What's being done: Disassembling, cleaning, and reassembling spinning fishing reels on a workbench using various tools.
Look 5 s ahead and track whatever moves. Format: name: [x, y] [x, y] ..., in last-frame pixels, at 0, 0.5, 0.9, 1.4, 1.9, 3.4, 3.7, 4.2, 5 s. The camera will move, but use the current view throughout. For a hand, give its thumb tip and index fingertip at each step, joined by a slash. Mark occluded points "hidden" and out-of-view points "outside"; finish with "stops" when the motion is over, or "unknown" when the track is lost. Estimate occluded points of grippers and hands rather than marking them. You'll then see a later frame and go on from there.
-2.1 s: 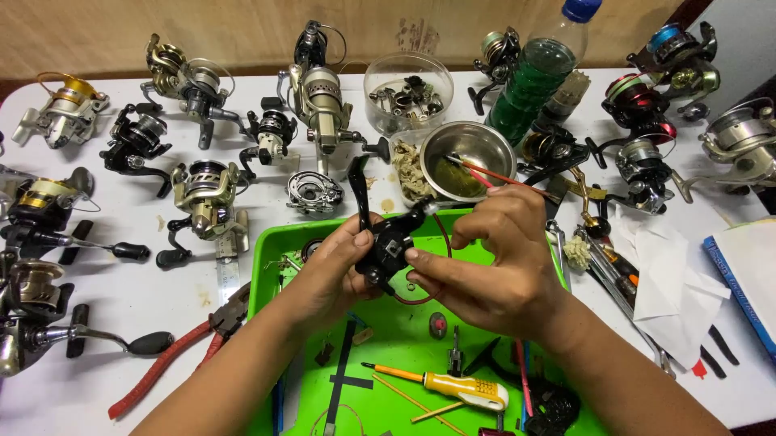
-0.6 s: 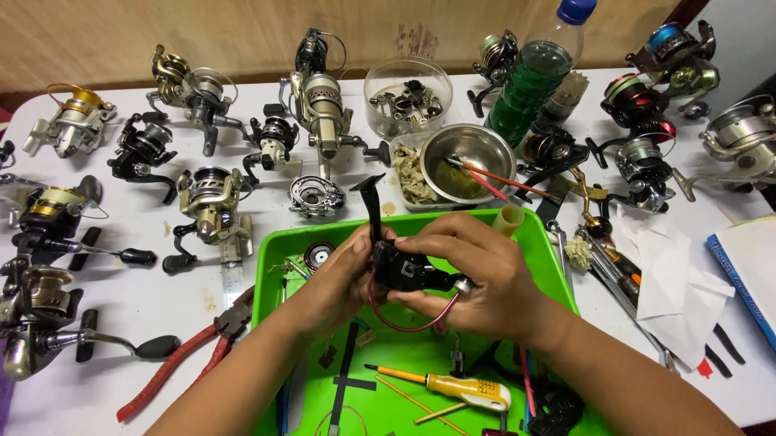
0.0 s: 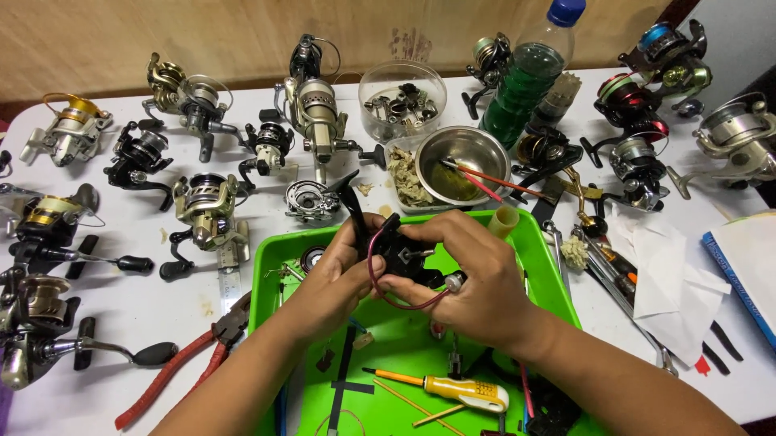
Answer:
black spinning reel with red bail: [394, 252] [382, 240] [381, 241] [384, 246] [383, 250] [334, 210] [337, 208] [352, 215] [370, 235]
small metal rotor nut: hidden hidden hidden hidden hidden hidden [421, 263] [481, 224] [479, 206]
left hand: [382, 261]/[390, 232] [364, 241]/[375, 209] [369, 252]/[379, 210] [375, 253]/[385, 227] [375, 259]/[387, 214] [316, 212]/[327, 186] [320, 213]/[327, 185] [340, 227]/[345, 194] [371, 240]/[372, 211]
right hand: [385, 280]/[407, 233] [407, 287]/[398, 214] [412, 280]/[407, 246] [401, 294]/[424, 186] [388, 306]/[403, 197] [412, 293]/[419, 286] [423, 269]/[418, 263] [493, 228]/[475, 227] [492, 209]/[474, 209]

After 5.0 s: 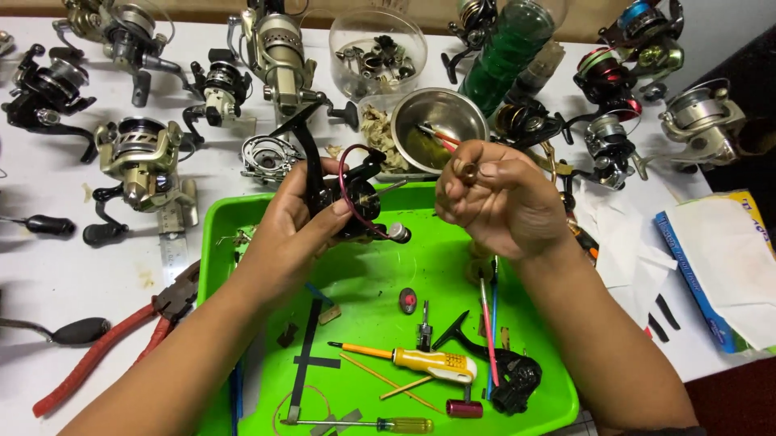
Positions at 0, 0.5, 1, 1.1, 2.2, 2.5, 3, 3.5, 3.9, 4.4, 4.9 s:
black spinning reel with red bail: [343, 200] [347, 202] [353, 205] [355, 206] [355, 211] [352, 210] [359, 217] stops
small metal rotor nut: [469, 172] [450, 179] [426, 197] [422, 200] [384, 219] [385, 214] hidden hidden hidden hidden hidden
left hand: [345, 206]/[346, 173] [350, 210]/[349, 175] [356, 213]/[357, 178] [357, 215]/[356, 181] [372, 225]/[359, 185] [376, 226]/[357, 179] [387, 235]/[369, 184] [381, 232]/[360, 183] [381, 234]/[365, 185] stops
right hand: [484, 175]/[463, 175] [459, 186]/[447, 178] [432, 205]/[430, 192] [428, 206]/[426, 193] [382, 223]/[387, 212] [384, 216]/[392, 210] [390, 216]/[394, 207] [388, 218]/[391, 208] [388, 219]/[393, 208] [396, 219]/[399, 208] [392, 213]/[400, 213]

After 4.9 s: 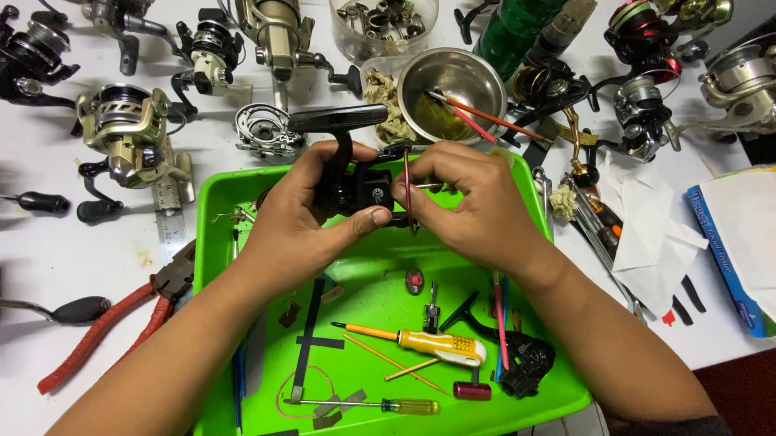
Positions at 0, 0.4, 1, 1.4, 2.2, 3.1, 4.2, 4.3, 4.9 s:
left hand: [384, 214]/[368, 159] [385, 214]/[368, 160] [386, 216]/[367, 162] [385, 216]/[367, 162] [391, 226]/[374, 161] [388, 227]/[377, 160] [390, 230]/[374, 183] [391, 227]/[382, 165] [391, 229]/[380, 165]
right hand: [396, 189]/[405, 189] [397, 189]/[405, 187] [397, 196]/[402, 184] [398, 192]/[408, 187] [398, 190]/[403, 189] [400, 198]/[409, 203] [403, 203]/[410, 200] stops

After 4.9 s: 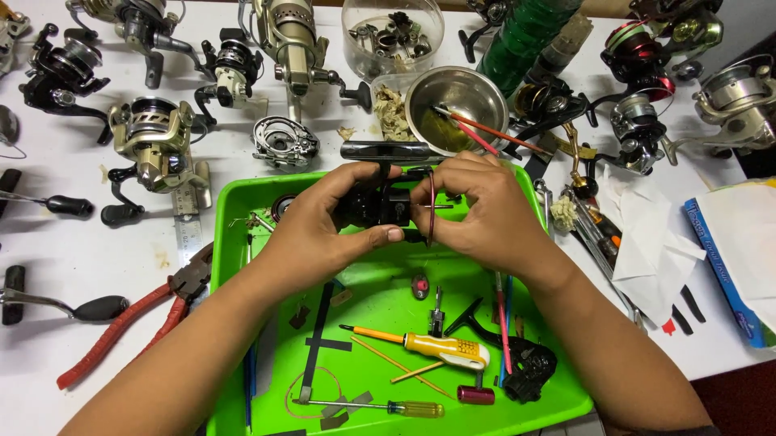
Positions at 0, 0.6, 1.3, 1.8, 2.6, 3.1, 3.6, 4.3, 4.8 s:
black spinning reel with red bail: [381, 203] [381, 202] [380, 200] [358, 174] [330, 146] stops
silver ring wrench: [604, 266] [604, 266] [604, 266] [604, 266] [604, 266] [604, 266] [604, 266] [640, 253] [635, 257]
crumpled stained tissue wad: [564, 213] [564, 213] [564, 213] [566, 215] [567, 217] [580, 264] [588, 275] stops
left hand: [400, 233]/[390, 173] [398, 228]/[392, 171] [395, 226]/[392, 170] [376, 200]/[364, 143] [338, 170]/[324, 116] [331, 172]/[319, 116] stops
right hand: [416, 209]/[416, 205] [411, 206]/[421, 204] [411, 211]/[422, 206] [540, 192]/[542, 170] [584, 217]/[568, 200] [590, 262]/[589, 255] [623, 236]/[604, 214] [600, 230]/[594, 230] [595, 233]/[584, 229]

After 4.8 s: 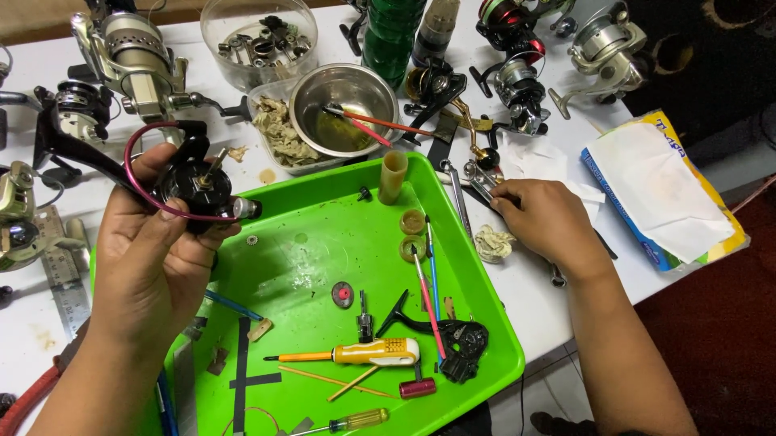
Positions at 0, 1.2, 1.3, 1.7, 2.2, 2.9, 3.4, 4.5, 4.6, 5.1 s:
black spinning reel with red bail: [179, 184] [184, 183] [189, 188] [211, 204] [211, 216] [202, 232] [224, 246] [249, 260] stops
silver ring wrench: [515, 222] [524, 209] [528, 184] [386, 186] [273, 242] [250, 253] [255, 265] [265, 280] [268, 279] [272, 281]
left hand: [181, 211]/[170, 153] [183, 216]/[172, 154] [194, 218]/[173, 154] [228, 242]/[212, 161] [232, 246]/[222, 166] [213, 249]/[224, 178] [216, 258]/[249, 196] [229, 271]/[269, 214] [232, 271]/[271, 215] [239, 270]/[275, 217]
right hand: [499, 201]/[492, 199] [503, 169]/[498, 176] [521, 147]/[512, 147] [449, 203]/[426, 166] [355, 234]/[326, 200] [333, 254]/[306, 219] [346, 250]/[305, 228] [346, 260]/[310, 246] stops

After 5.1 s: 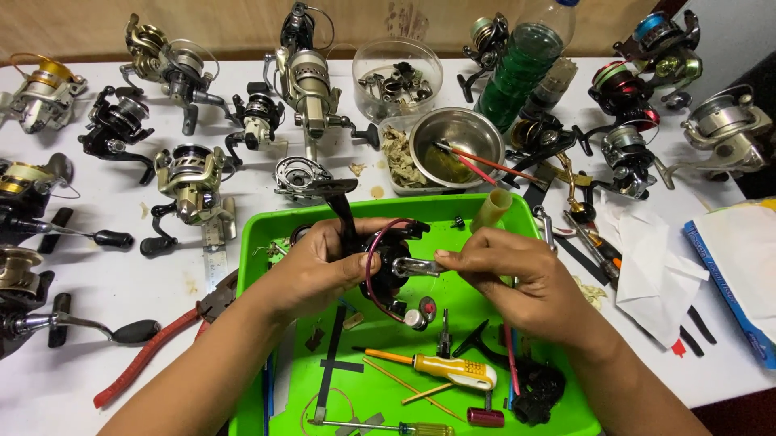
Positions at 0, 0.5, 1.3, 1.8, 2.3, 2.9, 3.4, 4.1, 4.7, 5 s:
black spinning reel with red bail: [381, 258] [378, 244] [362, 205] [359, 206] [393, 237] [393, 243] [388, 246] [381, 239] [378, 239] [378, 227]
silver ring wrench: [455, 268] [473, 253] [594, 270] hidden hidden hidden hidden [567, 296] stops
left hand: [376, 262]/[400, 226] [377, 250]/[396, 211] [369, 227]/[366, 166] [365, 222]/[361, 176] [373, 227]/[394, 209] [364, 227]/[375, 225] [358, 225]/[370, 211] [351, 223]/[363, 211] [350, 224]/[365, 208] [345, 219]/[358, 205]
right hand: [460, 276]/[437, 257] [489, 264]/[468, 239] [586, 265]/[584, 240] [547, 244]/[546, 218] [431, 264]/[420, 187] [429, 253]/[418, 216] [435, 261]/[425, 238] [494, 218]/[487, 202] [511, 228]/[480, 224] [507, 211]/[491, 198]

